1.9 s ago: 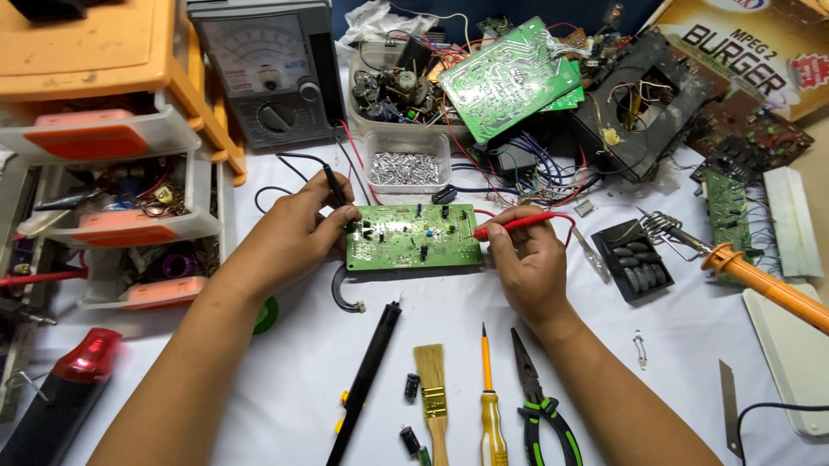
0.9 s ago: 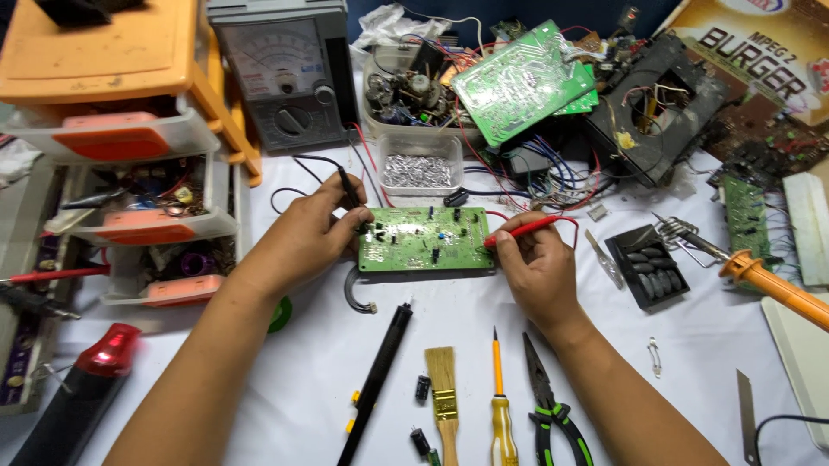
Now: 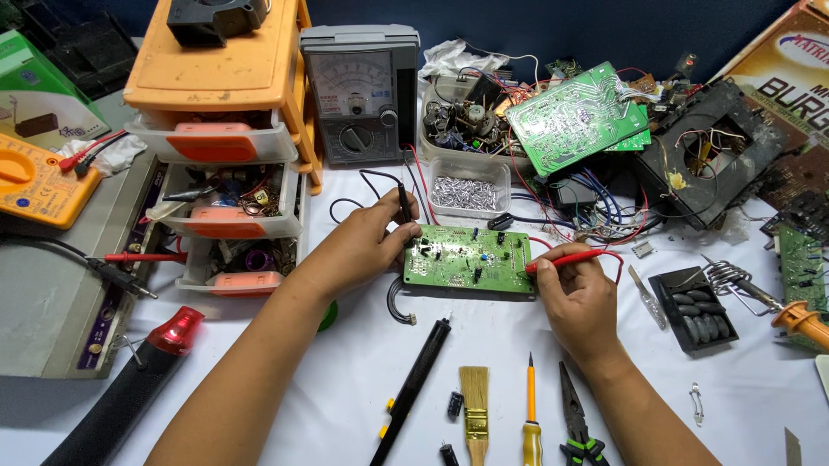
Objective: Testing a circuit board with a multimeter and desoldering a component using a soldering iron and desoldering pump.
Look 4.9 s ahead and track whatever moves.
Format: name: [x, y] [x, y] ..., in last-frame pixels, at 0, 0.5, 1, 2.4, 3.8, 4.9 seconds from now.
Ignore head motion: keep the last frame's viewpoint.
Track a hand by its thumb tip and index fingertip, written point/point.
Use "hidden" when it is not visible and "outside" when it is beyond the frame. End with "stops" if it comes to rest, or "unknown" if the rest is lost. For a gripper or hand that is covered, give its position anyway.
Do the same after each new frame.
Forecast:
right hand: [546, 264]/[547, 260] [538, 265]/[540, 260] [561, 252]/[560, 249] [554, 252]/[554, 249] stops

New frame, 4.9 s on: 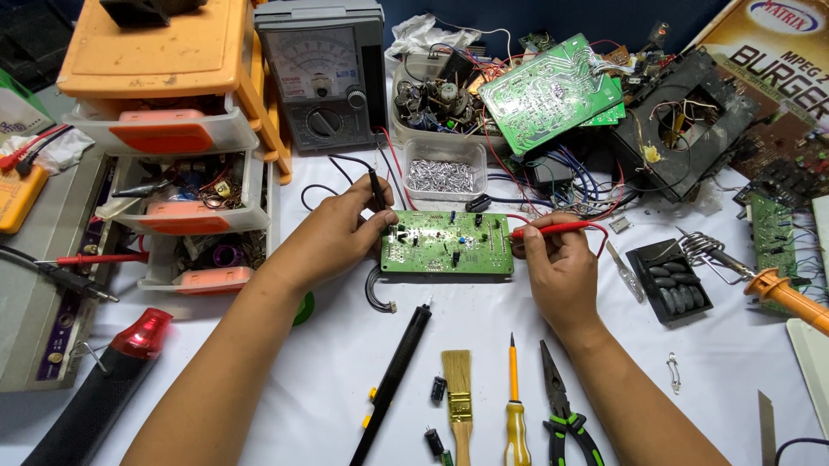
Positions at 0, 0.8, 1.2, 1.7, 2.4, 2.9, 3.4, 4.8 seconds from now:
red multimeter probe: [551, 229] [550, 229] [550, 229] [550, 229] [551, 230] [552, 229] [554, 230] [525, 265]
right hand: [530, 230]/[531, 229] [533, 229]/[534, 229] [532, 230]/[532, 229] [533, 230]/[533, 228] [532, 231]/[533, 230] [533, 230]/[533, 228] [535, 232]/[537, 230] [487, 270]/[494, 260]

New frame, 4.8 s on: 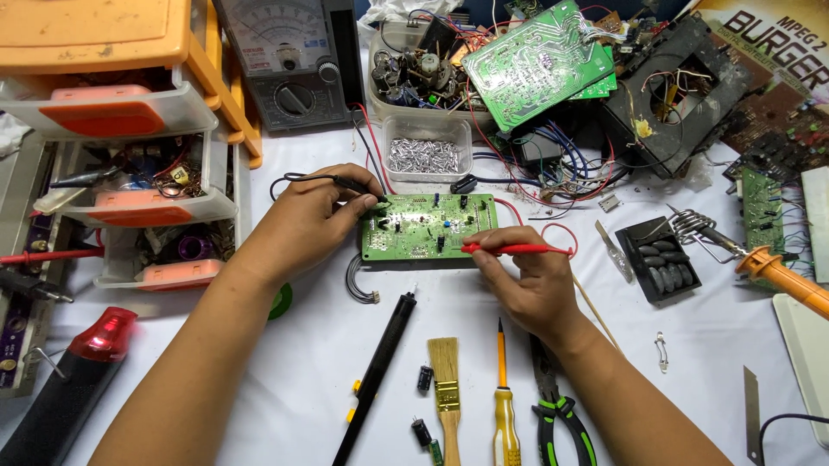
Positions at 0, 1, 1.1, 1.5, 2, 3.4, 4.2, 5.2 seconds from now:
red multimeter probe: [513, 249] [487, 259] stops
right hand: [474, 255]/[481, 244] [451, 263]/[457, 257] stops

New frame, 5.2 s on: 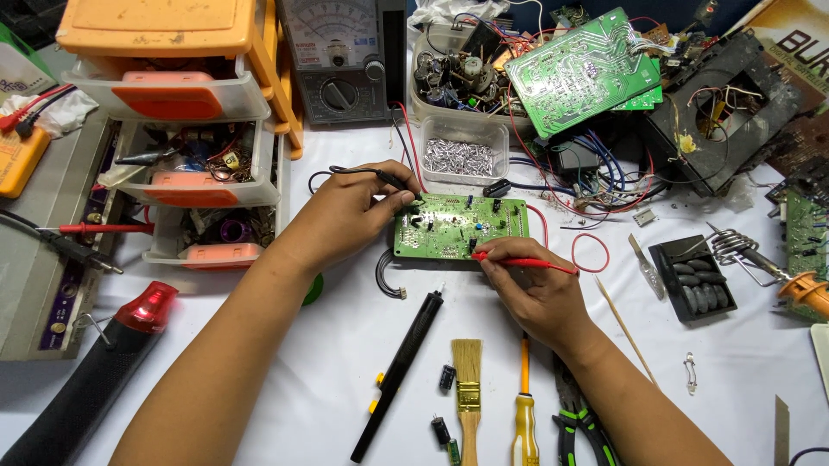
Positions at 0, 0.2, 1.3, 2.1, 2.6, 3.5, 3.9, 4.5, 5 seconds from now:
red multimeter probe: [518, 261] [519, 262] [546, 246] [564, 229] stops
right hand: [483, 264]/[489, 257] [484, 264]/[489, 258] [514, 245]/[521, 241] [540, 228]/[546, 225] stops

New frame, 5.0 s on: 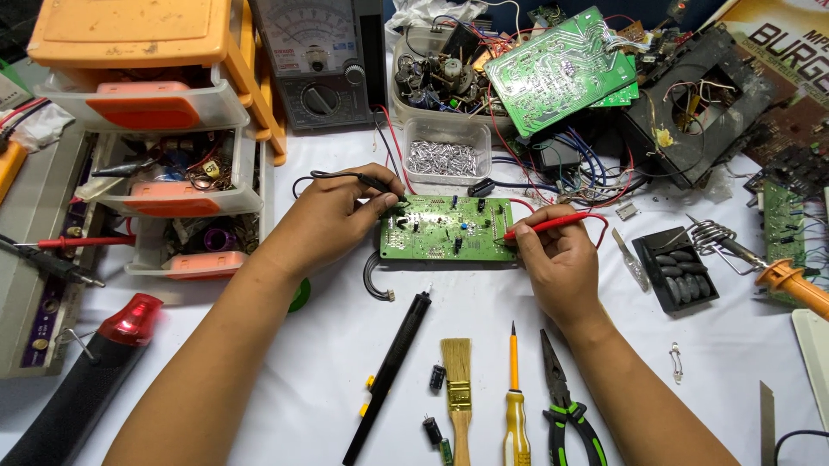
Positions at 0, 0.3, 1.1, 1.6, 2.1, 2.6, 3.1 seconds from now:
left hand: [392, 195]/[401, 191] [394, 195]/[402, 191] [393, 196]/[402, 192] [393, 196]/[400, 190] [392, 196]/[402, 189] [393, 195]/[401, 191] [390, 196]/[400, 208]
right hand: [522, 228]/[527, 226] [522, 229]/[527, 226] [517, 225]/[521, 222] [509, 226]/[515, 221] [509, 226]/[515, 221] [510, 226]/[516, 222] [508, 225]/[509, 224]

